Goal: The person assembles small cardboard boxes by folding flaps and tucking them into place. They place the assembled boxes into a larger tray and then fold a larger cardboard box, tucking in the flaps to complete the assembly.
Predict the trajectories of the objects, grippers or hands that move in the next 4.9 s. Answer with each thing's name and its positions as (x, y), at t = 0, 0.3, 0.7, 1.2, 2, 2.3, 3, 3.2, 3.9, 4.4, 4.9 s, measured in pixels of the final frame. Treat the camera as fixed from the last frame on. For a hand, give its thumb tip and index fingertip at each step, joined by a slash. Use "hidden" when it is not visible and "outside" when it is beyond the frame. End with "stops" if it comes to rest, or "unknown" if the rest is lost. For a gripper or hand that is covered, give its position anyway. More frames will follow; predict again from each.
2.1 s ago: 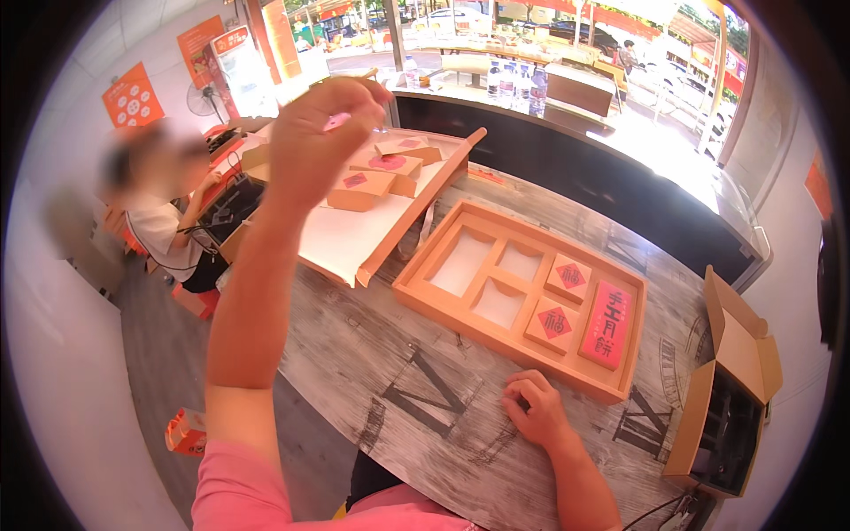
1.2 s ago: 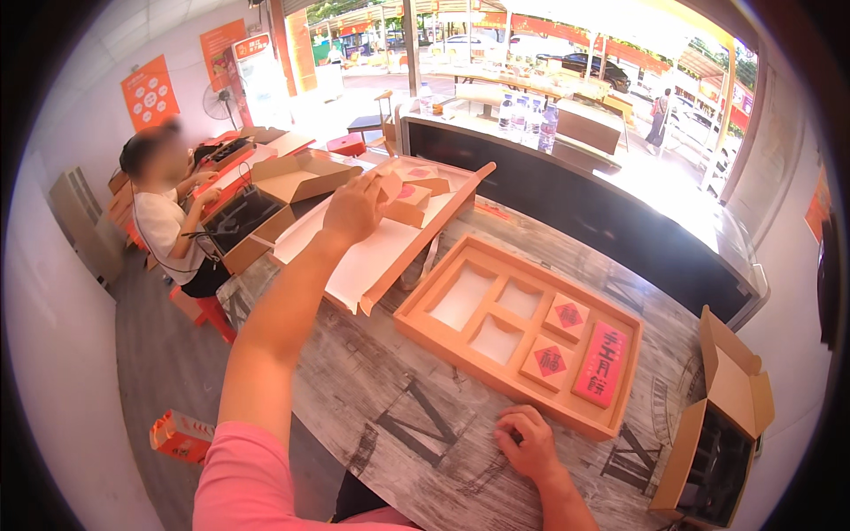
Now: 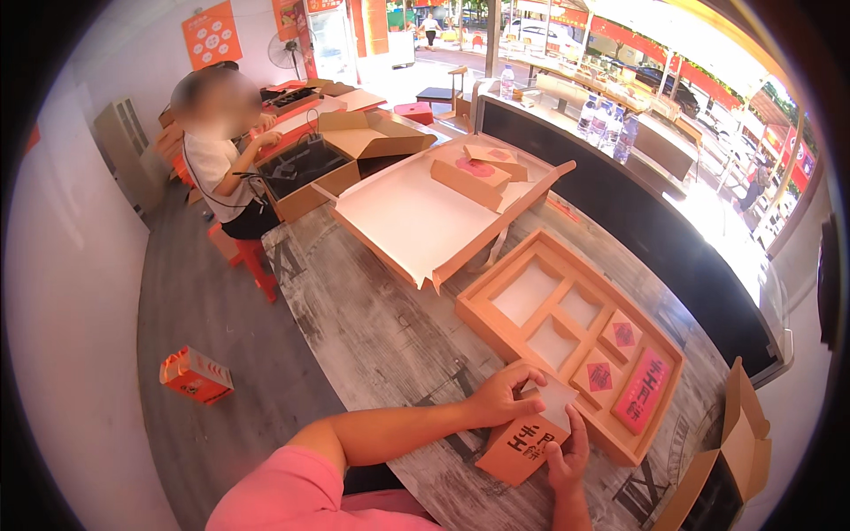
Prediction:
left hand: (543, 404)/(539, 387) (542, 415)/(543, 401) (546, 426)/(546, 414) (546, 420)/(544, 408) (542, 410)/(547, 397) (539, 412)/(544, 394) (541, 403)/(548, 387) (540, 405)/(547, 390) (541, 417)/(543, 394) (543, 423)/(544, 397) (541, 424)/(545, 398)
right hand: (550, 443)/(568, 406) (552, 442)/(563, 418) (563, 441)/(568, 427) (563, 439)/(571, 423) (555, 436)/(569, 419) (559, 430)/(563, 423) (564, 441)/(566, 426) (565, 444)/(567, 424) (559, 439)/(565, 430) (559, 438)/(564, 434) (563, 436)/(565, 437)

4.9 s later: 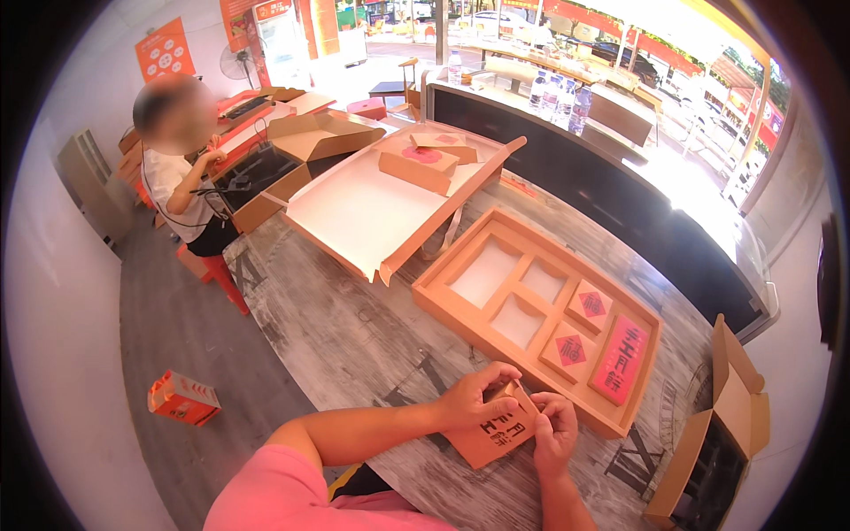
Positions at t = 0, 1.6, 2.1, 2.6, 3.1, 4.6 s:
small square kraft box with red diamond label: (493, 426) (493, 425) (489, 421) (505, 437) (524, 435) (522, 398)
left hand: (514, 405)/(517, 378) (512, 394)/(516, 377) (499, 377)/(512, 376) (506, 389)/(517, 388) (500, 460)/(536, 404) (508, 383)/(517, 372)
right hand: (541, 415)/(543, 416) (527, 418)/(538, 405) (510, 425)/(530, 395) (532, 416)/(535, 396) (550, 402)/(542, 394) (516, 421)/(532, 407)

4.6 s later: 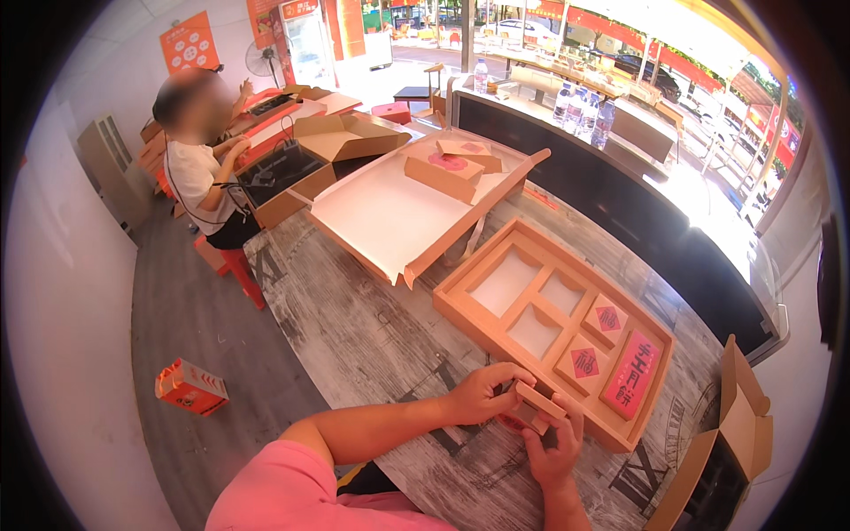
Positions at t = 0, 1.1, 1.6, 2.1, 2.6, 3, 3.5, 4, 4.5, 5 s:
small square kraft box with red diamond label: (534, 408) (535, 409) (533, 409) (538, 410) (532, 408) (543, 409) (549, 397) (539, 404) (561, 325) (569, 288)
left hand: (521, 393)/(532, 382) (507, 417)/(525, 400) (510, 417)/(515, 406) (512, 417)/(513, 407) (508, 415)/(511, 406) (502, 406)/(529, 368) (509, 391)/(513, 363) (514, 425)/(532, 365) (523, 339)/(553, 285) (547, 298)/(574, 268)
right hand: (526, 430)/(543, 417) (533, 427)/(548, 420) (532, 426)/(547, 422) (530, 428)/(547, 423) (519, 426)/(545, 416) (551, 424)/(566, 408) (532, 427)/(566, 399) (519, 427)/(542, 396) (517, 423)/(536, 395) (514, 422)/(531, 398)

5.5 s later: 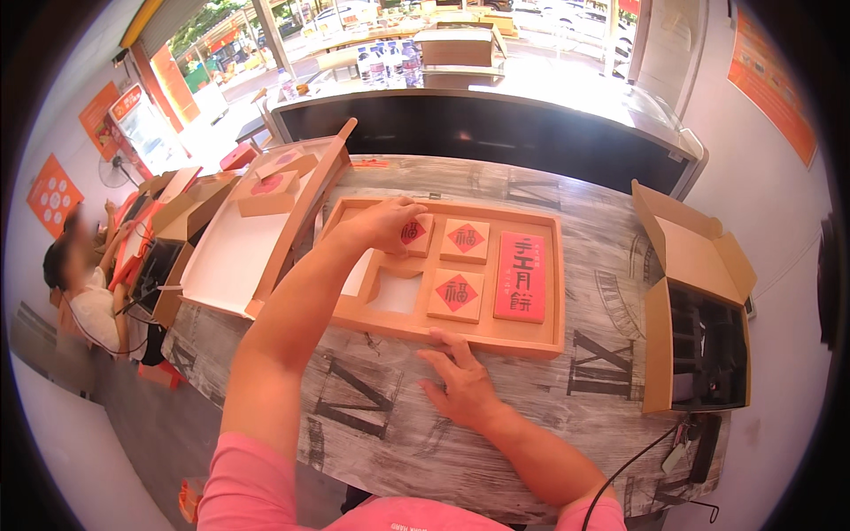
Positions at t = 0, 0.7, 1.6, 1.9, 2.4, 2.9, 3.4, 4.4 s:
long kraft mooncake box with red labels: (267, 194) (267, 194) (243, 192) (211, 186) (390, 231) (446, 281) (448, 287) (456, 288)
left hand: (403, 255)/(421, 214) (312, 180)/(314, 175) (264, 183)/(247, 190) (215, 173)/(206, 181) (354, 307)/(338, 297) (406, 344)/(399, 324) (414, 351)/(403, 310) (410, 351)/(420, 322)
right hand: (424, 382)/(422, 354) (427, 383)/(425, 355) (430, 380)/(428, 352) (429, 381)/(427, 353) (438, 372)/(465, 318) (449, 361)/(457, 326) (455, 363)/(456, 341) (463, 362)/(475, 330)

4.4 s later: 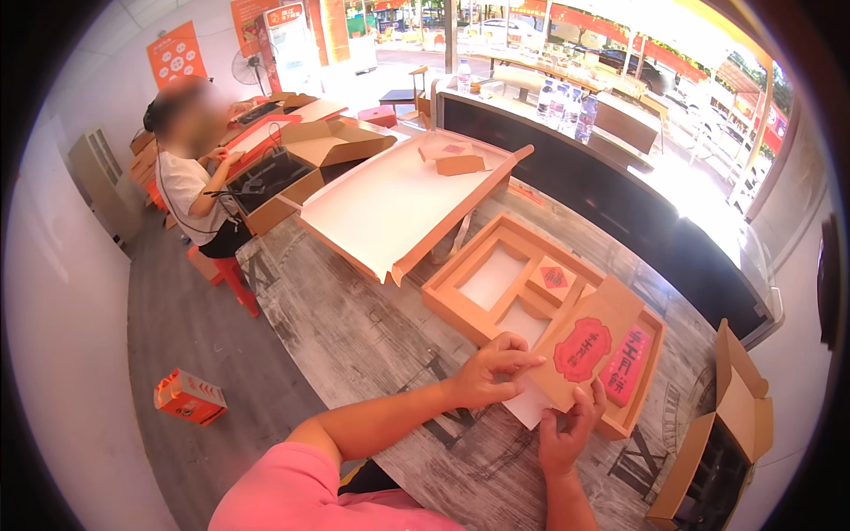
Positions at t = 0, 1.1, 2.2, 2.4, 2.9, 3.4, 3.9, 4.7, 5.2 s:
left hand: (516, 382)/(541, 363) (516, 384)/(540, 381) (526, 429)/(551, 386) (529, 414)/(540, 386) (533, 414)/(525, 393) (530, 404)/(533, 395) (530, 408)/(541, 391) (530, 414)/(545, 350) (525, 415)/(536, 350)
right hand: (548, 411)/(575, 390) (545, 412)/(563, 393) (562, 413)/(581, 388) (541, 433)/(575, 387) (541, 419)/(559, 401) (552, 418)/(562, 404) (557, 418)/(566, 404) (563, 417)/(594, 386) (555, 419)/(586, 388)

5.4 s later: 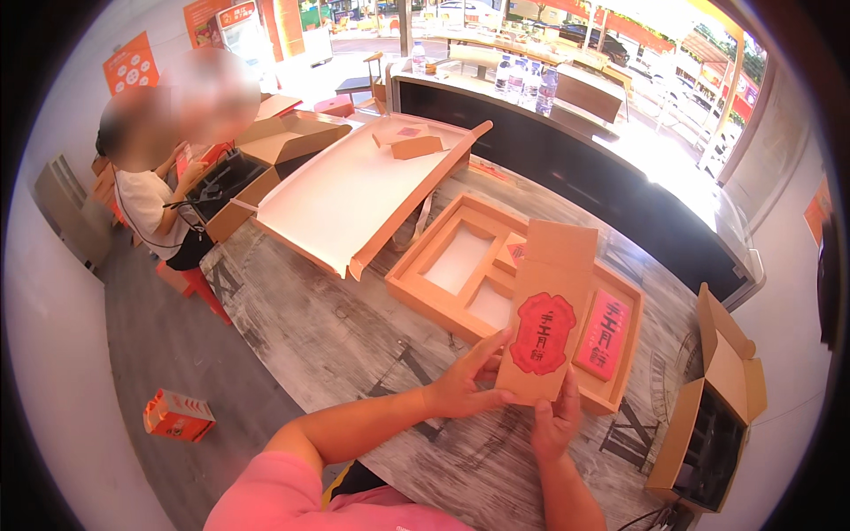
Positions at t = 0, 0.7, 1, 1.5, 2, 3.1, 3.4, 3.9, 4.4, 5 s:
long kraft mooncake box with red labels: (549, 315) (548, 317) (550, 320) (542, 320) (541, 322) (535, 326) (487, 362) (500, 374) (493, 414) (491, 414)
left hand: (508, 400)/(507, 328) (508, 404)/(523, 349) (506, 419)/(527, 354) (504, 409)/(518, 353) (504, 407)/(519, 355) (483, 389)/(483, 308) (460, 353)/(495, 308) (501, 384)/(485, 308) (503, 389)/(510, 363) (501, 378)/(501, 341)
right hand: (538, 400)/(565, 363) (545, 404)/(568, 365) (555, 404)/(573, 365) (545, 410)/(566, 365) (541, 412)/(567, 367) (544, 395)/(548, 356) (531, 397)/(499, 374) (551, 402)/(566, 353) (536, 401)/(539, 375) (535, 397)/(545, 380)

